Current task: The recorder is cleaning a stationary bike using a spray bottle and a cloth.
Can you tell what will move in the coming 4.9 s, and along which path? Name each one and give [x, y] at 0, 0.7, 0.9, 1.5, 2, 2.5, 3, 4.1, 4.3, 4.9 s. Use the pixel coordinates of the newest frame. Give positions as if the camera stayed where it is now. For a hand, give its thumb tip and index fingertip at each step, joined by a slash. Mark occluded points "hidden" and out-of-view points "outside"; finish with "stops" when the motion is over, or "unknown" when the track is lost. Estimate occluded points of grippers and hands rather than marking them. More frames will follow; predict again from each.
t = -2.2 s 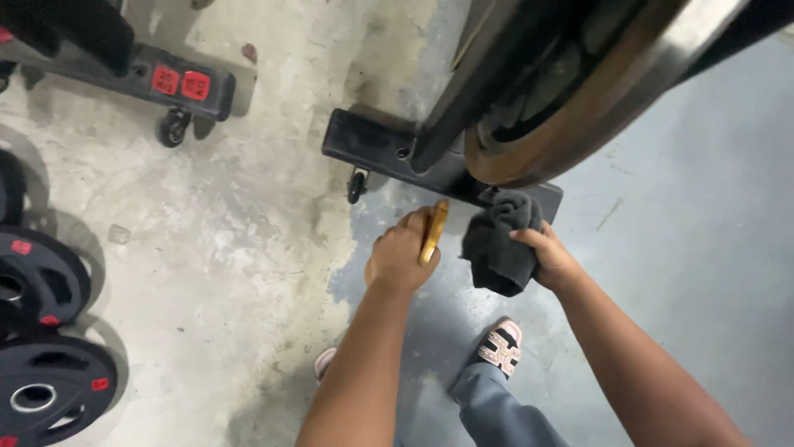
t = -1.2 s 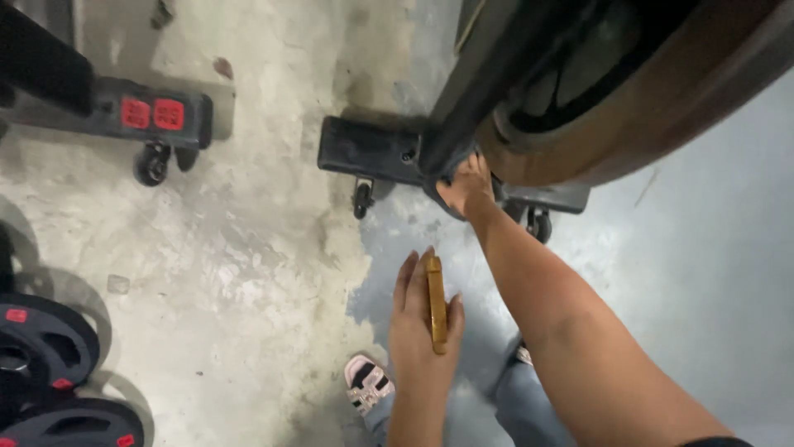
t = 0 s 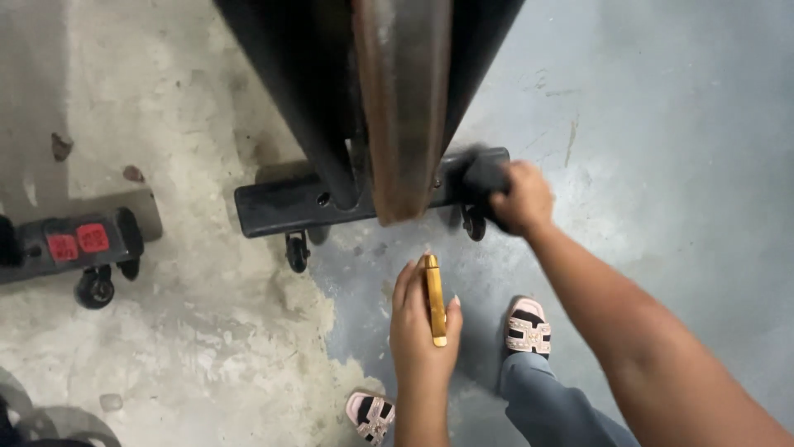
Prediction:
gold spray bottle: [435, 300] [454, 299] [457, 301] [519, 345] [576, 419] outside outside hidden hidden hidden
dark gray cloth: [481, 184] [480, 160] [471, 181] [514, 216] [505, 200] [571, 228] [691, 397] hidden hidden hidden
left hand: [452, 299]/[419, 257] [467, 303]/[443, 254] [470, 305]/[449, 256] [528, 347]/[495, 296] [578, 403]/[543, 365] outside/[624, 440] outside unknown
right hand: [497, 194]/[498, 171] [478, 204]/[465, 172] [477, 223]/[462, 202] [520, 211]/[522, 190] [530, 197]/[522, 184] [616, 226]/[589, 208] [778, 408]/[679, 334] unknown

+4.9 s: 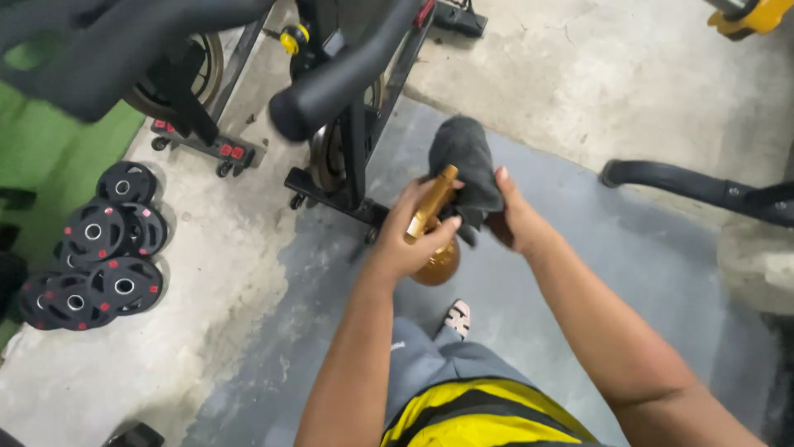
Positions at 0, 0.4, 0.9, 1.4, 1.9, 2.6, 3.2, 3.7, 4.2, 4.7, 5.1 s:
gold spray bottle: [433, 230] [523, 135] [526, 57] [507, 53] [480, 95] [463, 99] [454, 96] [455, 93] [458, 87] [460, 84] [463, 79]
dark gray cloth: [464, 168] [521, 92] [598, 30] outside [519, 17] [438, 67] [429, 77] [432, 84] [429, 75] [435, 68] [444, 34]
left hand: [455, 222]/[453, 182] [542, 129]/[543, 93] [538, 55]/[533, 30] [511, 44]/[492, 32] [468, 85]/[462, 85] [458, 95]/[442, 88] [451, 95]/[436, 86] [452, 91]/[436, 83] [455, 84]/[440, 79] [457, 82]/[444, 75] [460, 76]/[446, 69]
right hand: [504, 168]/[470, 157] [534, 111]/[519, 114] [629, 14]/[604, 19] outside [517, 2]/[509, 10] [424, 77]/[416, 61] [420, 92]/[413, 91] [425, 100]/[417, 97] [430, 72]/[429, 65] [443, 55]/[434, 57] [441, 50]/[441, 36]

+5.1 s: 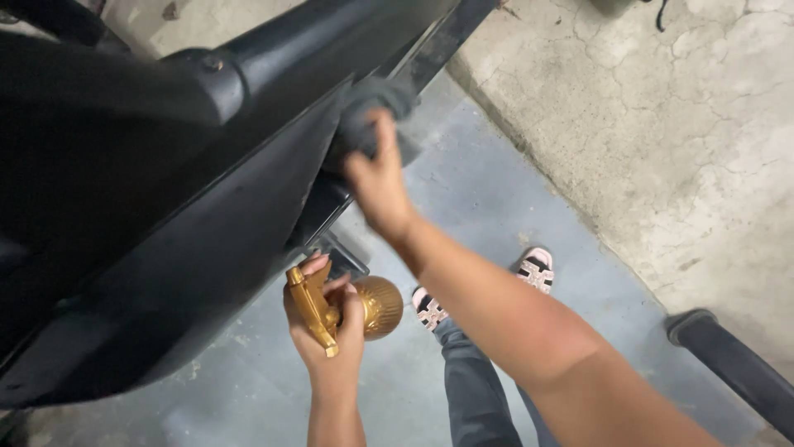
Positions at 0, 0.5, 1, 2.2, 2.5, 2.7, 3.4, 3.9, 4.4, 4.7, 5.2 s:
gold spray bottle: [347, 310] [352, 314] [351, 304] [340, 309] [337, 314] [338, 312] [334, 309] [355, 300] [426, 172] [441, 142] [449, 106]
dark gray cloth: [370, 118] [358, 128] [339, 145] [333, 158] [319, 163] [334, 165] [303, 194] [360, 173] [483, 132] [516, 85] [494, 41]
left hand: [347, 291]/[318, 265] [355, 292]/[326, 266] [360, 286]/[327, 259] [347, 287]/[315, 265] [342, 296]/[311, 275] [342, 297]/[311, 275] [332, 292]/[299, 272] [360, 282]/[333, 257] [441, 154]/[426, 121] [458, 110]/[440, 91] [462, 73]/[444, 61]
right hand: [350, 164]/[360, 122] [343, 145]/[359, 121] [339, 178]/[344, 145] [344, 162]/[345, 159] [310, 178]/[320, 154] [302, 188]/[314, 152] [322, 251]/[303, 222] [364, 195]/[375, 176] [488, 148]/[489, 125] [532, 84]/[506, 86] [503, 46]/[499, 30]

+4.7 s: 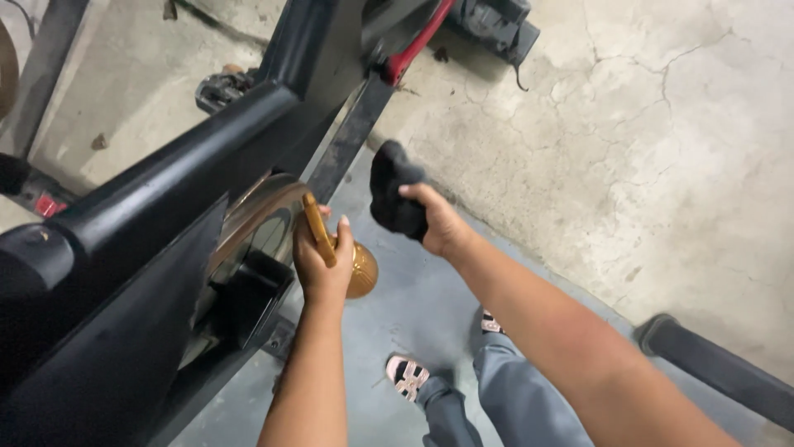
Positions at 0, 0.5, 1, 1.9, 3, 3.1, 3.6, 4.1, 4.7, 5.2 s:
gold spray bottle: [337, 251] [343, 217] [314, 206] [309, 201] [248, 252] [239, 265] [204, 269] [168, 227] [184, 178] [217, 175]
dark gray cloth: [396, 190] [372, 158] [302, 116] [321, 108] [251, 84] [208, 124] [197, 102] [169, 128] [260, 121] outside
left hand: [347, 222]/[328, 210] [348, 188]/[332, 182] [324, 191]/[299, 164] [315, 185]/[288, 153] [255, 232]/[204, 193] [245, 240]/[189, 200] [212, 244]/[155, 206] [178, 204]/[117, 156] [199, 162]/[137, 114] [230, 160]/[188, 115]
right hand: [406, 189]/[389, 191] [378, 161]/[375, 148] [308, 121]/[298, 124] [322, 101]/[328, 79] [259, 114]/[252, 83] [229, 174]/[208, 129] [215, 127]/[199, 95] [192, 170]/[158, 132] [301, 141]/[259, 115] [288, 11]/outside

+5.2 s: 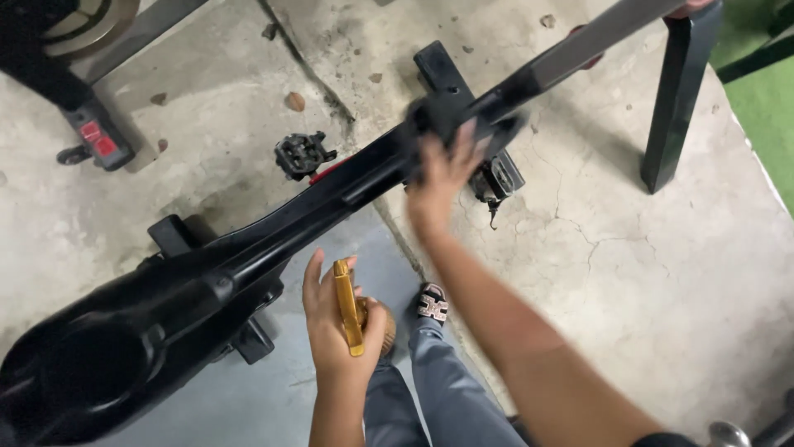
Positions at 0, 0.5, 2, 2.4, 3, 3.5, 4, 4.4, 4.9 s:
gold spray bottle: [355, 313] [354, 283] [401, 257] [421, 259] [480, 239] [466, 245] [443, 214] [434, 207] [429, 203]
dark gray cloth: [449, 130] [417, 212] [393, 212] [432, 224] [558, 239] [489, 187] [478, 172] [427, 226] [435, 200]
left hand: [365, 301]/[353, 262] [363, 273]/[355, 234] [411, 259]/[414, 222] [431, 263]/[428, 228] [484, 246]/[475, 234] [472, 253]/[467, 225] [453, 213]/[447, 185] [444, 204]/[438, 176] [441, 205]/[450, 181]
right hand: [421, 166]/[423, 140] [449, 211]/[456, 198] [413, 190]/[413, 173] [436, 234]/[440, 212] [567, 243]/[573, 232] [501, 192]/[504, 174] [476, 174]/[475, 165] [434, 256]/[431, 238] [435, 198]/[439, 178]

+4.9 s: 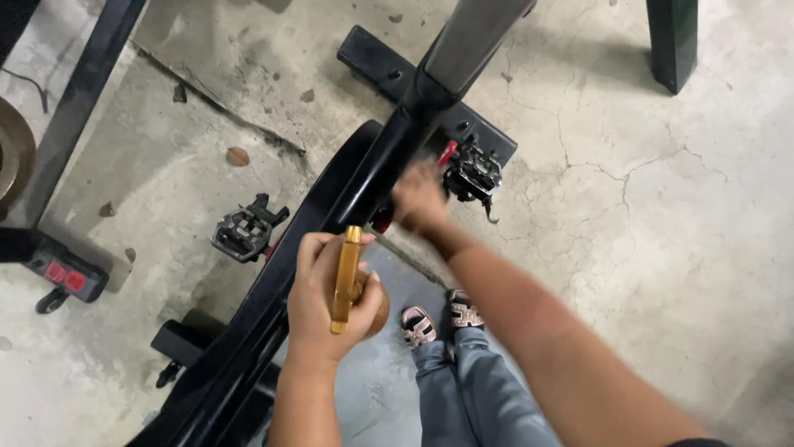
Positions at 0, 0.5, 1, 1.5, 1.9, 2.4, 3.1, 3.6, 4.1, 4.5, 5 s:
gold spray bottle: [351, 286] [356, 289] [362, 293] [354, 292] [345, 298] [436, 226] [452, 111] [458, 143] [439, 111] [433, 112] [454, 123]
dark gray cloth: [399, 209] [423, 182] [420, 206] [388, 232] [501, 134] outside [371, 34] [426, 38] [448, 88] [384, 39] [420, 76]
left hand: [371, 277]/[368, 242] [377, 281]/[381, 249] [384, 280]/[387, 249] [371, 275]/[374, 245] [358, 288]/[352, 249] [447, 209]/[448, 171] [460, 111]/[469, 80] [472, 138]/[465, 120] [442, 94]/[434, 85] [436, 98]/[421, 90] [458, 107]/[430, 96]
right hand: [398, 207]/[393, 180] [427, 186]/[424, 160] [395, 192]/[389, 180] [400, 244]/[392, 216] [558, 107]/[530, 104] outside [388, 58]/[360, 28] [444, 35]/[438, 9] [465, 100]/[465, 77] [412, 62]/[392, 35] [445, 86]/[436, 70]

